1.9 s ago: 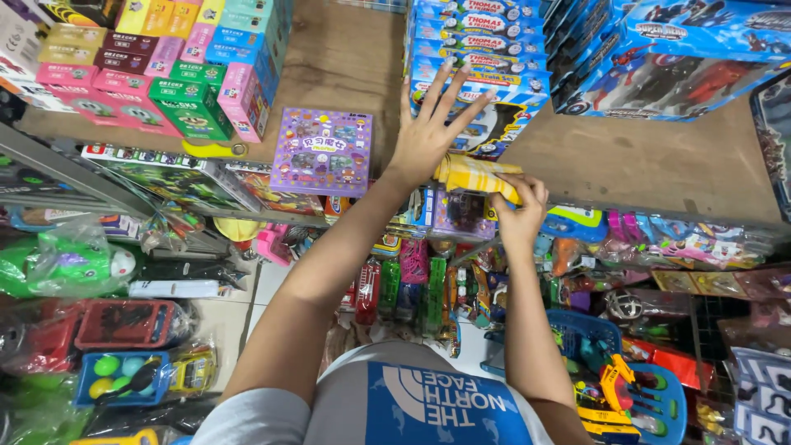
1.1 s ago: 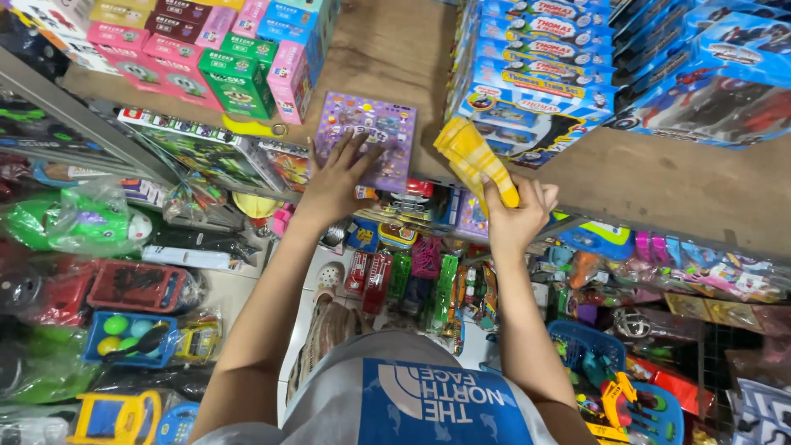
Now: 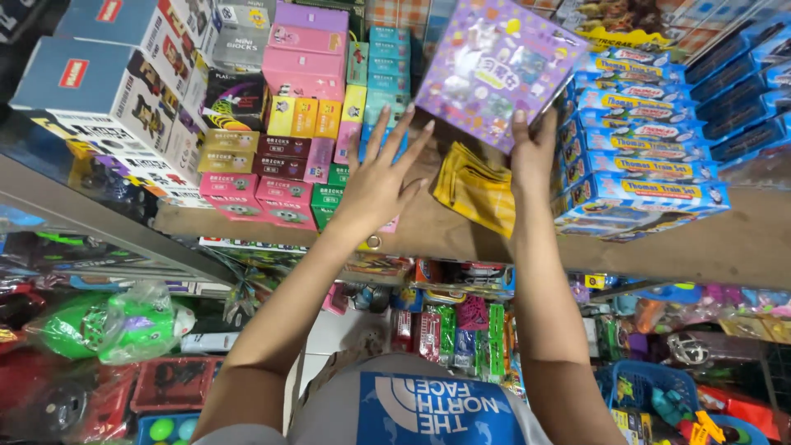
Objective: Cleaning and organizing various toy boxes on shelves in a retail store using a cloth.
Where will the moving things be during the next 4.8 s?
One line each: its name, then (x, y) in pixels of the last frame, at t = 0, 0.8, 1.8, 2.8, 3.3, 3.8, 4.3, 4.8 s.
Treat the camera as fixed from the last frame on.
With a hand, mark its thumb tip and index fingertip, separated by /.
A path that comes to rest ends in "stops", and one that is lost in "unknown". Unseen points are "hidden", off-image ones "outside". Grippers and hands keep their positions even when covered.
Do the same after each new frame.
yellow plaid cloth: (476, 189) (476, 189) (489, 189) (528, 359) (612, 425) (606, 418) (601, 420) (606, 405)
purple toy box with white logo: (498, 70) (463, 37) hidden hidden hidden hidden hidden hidden
purple toy box with white logo: (574, 299) (574, 299) (574, 299) (574, 299) (553, 286) (551, 282) (554, 280) (558, 286)
left hand: (422, 182)/(433, 128) (386, 162)/(378, 131) (481, 243)/(497, 221) (558, 352)/(548, 339) (523, 284)/(522, 292) (539, 284)/(527, 280) (530, 276)/(514, 272) (543, 296)/(531, 289)
right hand: (516, 113)/(533, 99) (487, 47)/(501, 45) (512, 251)/(515, 241) (572, 376)/(577, 357) (656, 424)/(665, 425) (652, 416)/(660, 421) (642, 421)/(650, 423) (654, 400)/(657, 417)

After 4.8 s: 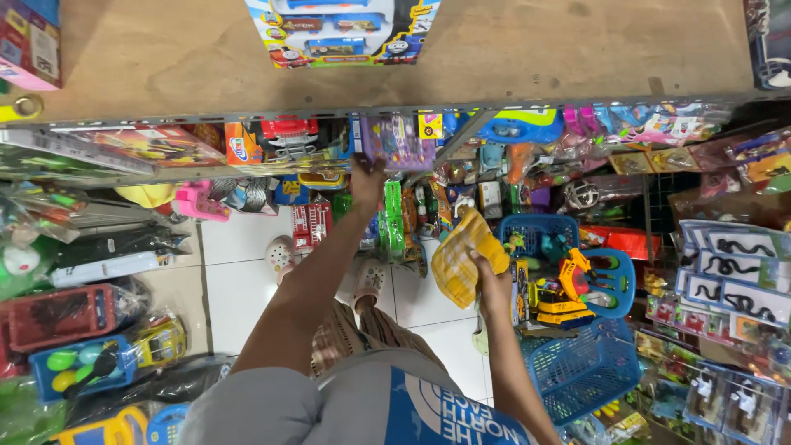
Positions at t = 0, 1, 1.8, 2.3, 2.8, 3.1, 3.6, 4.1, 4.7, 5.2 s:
yellow plaid cloth: (467, 257) (196, 233) (138, 151) (147, 92) (172, 145) outside outside (85, 66) (125, 134) (188, 153)
purple toy box with white logo: (398, 142) (219, 295) (45, 224) (52, 169) outside (20, 153) outside outside outside outside
left hand: (380, 158)/(368, 153) (195, 255)/(170, 224) outside outside outside outside outside outside outside outside
right hand: (466, 246)/(476, 261) (172, 284)/(171, 253) (115, 168)/(135, 144) (109, 116)/(137, 77) (130, 132)/(147, 108) outside (41, 101)/outside (55, 79)/(51, 27) (93, 140)/(91, 103) (167, 71)/(191, 51)

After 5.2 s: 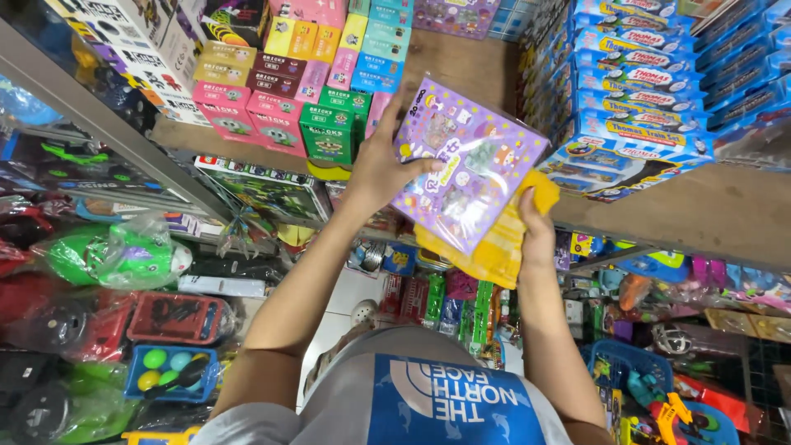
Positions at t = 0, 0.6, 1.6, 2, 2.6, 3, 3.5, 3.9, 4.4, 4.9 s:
yellow plaid cloth: (497, 237) (488, 184) (487, 174) (488, 174) (489, 176) (489, 180) (490, 184) (503, 215) (484, 204) (479, 203)
purple toy box with white logo: (467, 163) outside outside outside outside outside outside hidden hidden hidden
purple cartoon character box: (550, 251) (550, 251) (550, 251) (550, 251) (550, 251) (550, 251) (550, 251) (550, 251) (550, 251) (545, 268)
left hand: (451, 164)/(404, 82) (490, 1)/outside outside outside outside outside (448, 23)/outside (544, 137)/(536, 108) (483, 210)/(497, 174) (503, 222)/(494, 191)
right hand: (526, 192)/(522, 178) (503, 167)/(500, 165) (504, 159)/(501, 165) (506, 158)/(500, 172) (505, 161)/(498, 179) (506, 165)/(501, 175) (506, 167)/(502, 176) (535, 205)/(523, 200) (539, 276)/(531, 272) (535, 275)/(527, 275)

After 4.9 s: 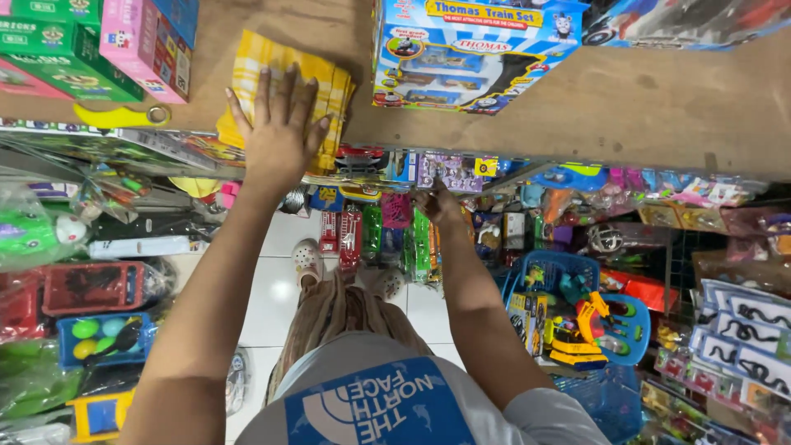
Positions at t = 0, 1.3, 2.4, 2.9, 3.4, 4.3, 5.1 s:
yellow plaid cloth: (290, 99) (290, 96) (260, 67) (200, 111) (233, 145) (321, 244) (346, 236)
purple cartoon character box: (450, 172) (408, 242) (134, 177) (172, 160) (201, 177) (247, 177) (264, 181)
left hand: (328, 120)/(312, 80) (321, 113)/(307, 80) (66, 173)/(72, 154) (123, 149)/(124, 129) (153, 148)/(156, 135) (157, 162)/(171, 163) (197, 193)/(207, 198)
right hand: (439, 181)/(433, 182) (442, 262)/(439, 242) (228, 101)/(220, 84) (191, 153)/(172, 85) (212, 168)/(199, 118) (324, 217)/(317, 196) (351, 217)/(342, 203)

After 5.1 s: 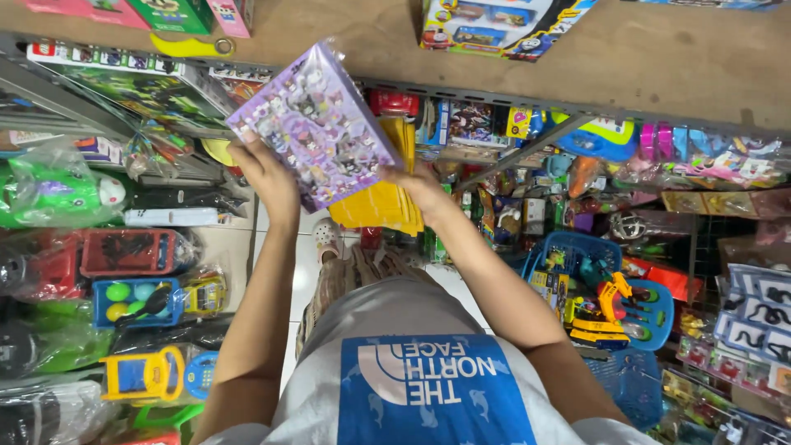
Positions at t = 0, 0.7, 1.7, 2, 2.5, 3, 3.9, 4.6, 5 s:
yellow plaid cloth: (384, 192) (598, 80) (591, 89) stops
purple cartoon character box: (314, 127) (315, 137) (371, 59) (358, 20) outside outside outside outside outside
left hand: (252, 134)/(259, 143) (252, 143)/(252, 145) outside outside outside outside outside outside outside
right hand: (394, 167)/(384, 157) (626, 105)/(596, 109) (409, 75)/(419, 50) (395, 32)/(414, 8) outside outside outside outside outside

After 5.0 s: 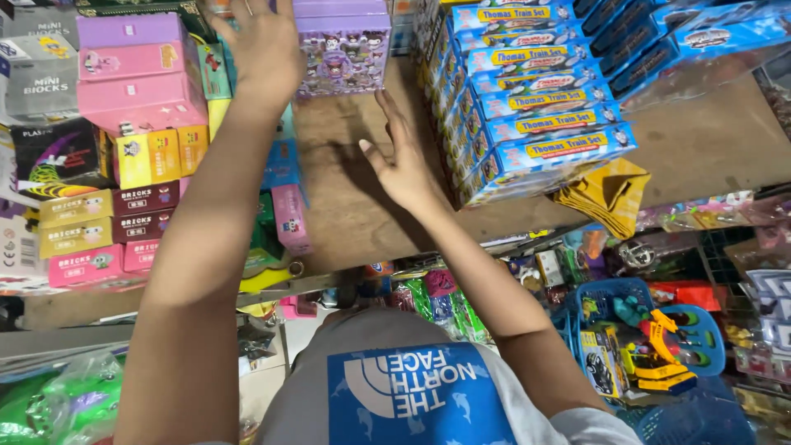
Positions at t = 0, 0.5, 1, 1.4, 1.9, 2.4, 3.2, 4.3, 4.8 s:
purple toy box with white logo: (328, 42) (344, 64) (393, 93) (417, 179) (405, 222) (485, 278) (567, 222) (551, 166) (554, 164)
purple toy box with white logo: (339, 7) (348, 78) (398, 104) (426, 200) (417, 247) (509, 308) (592, 248) (571, 189) (572, 185)
purple cartoon character box: (340, 56) (351, 94) (384, 147) (420, 231) (413, 269) (504, 330) (590, 277) (570, 223) (569, 224)
left hand: (290, 49)/outside (305, 94)/(321, 49) (363, 142)/(363, 87) (401, 243)/(400, 175) (417, 275)/(334, 218) (494, 346)/(432, 281) (601, 292)/(538, 242) (535, 240)/(492, 200) (529, 240)/(511, 203)
right hand: (365, 147)/(380, 94) (414, 209)/(420, 174) (443, 217)/(458, 178) (421, 241)/(460, 179) (436, 282)/(465, 224) (531, 342)/(554, 281) (597, 282)/(609, 247) (597, 223)/(609, 192) (612, 210)/(605, 193)

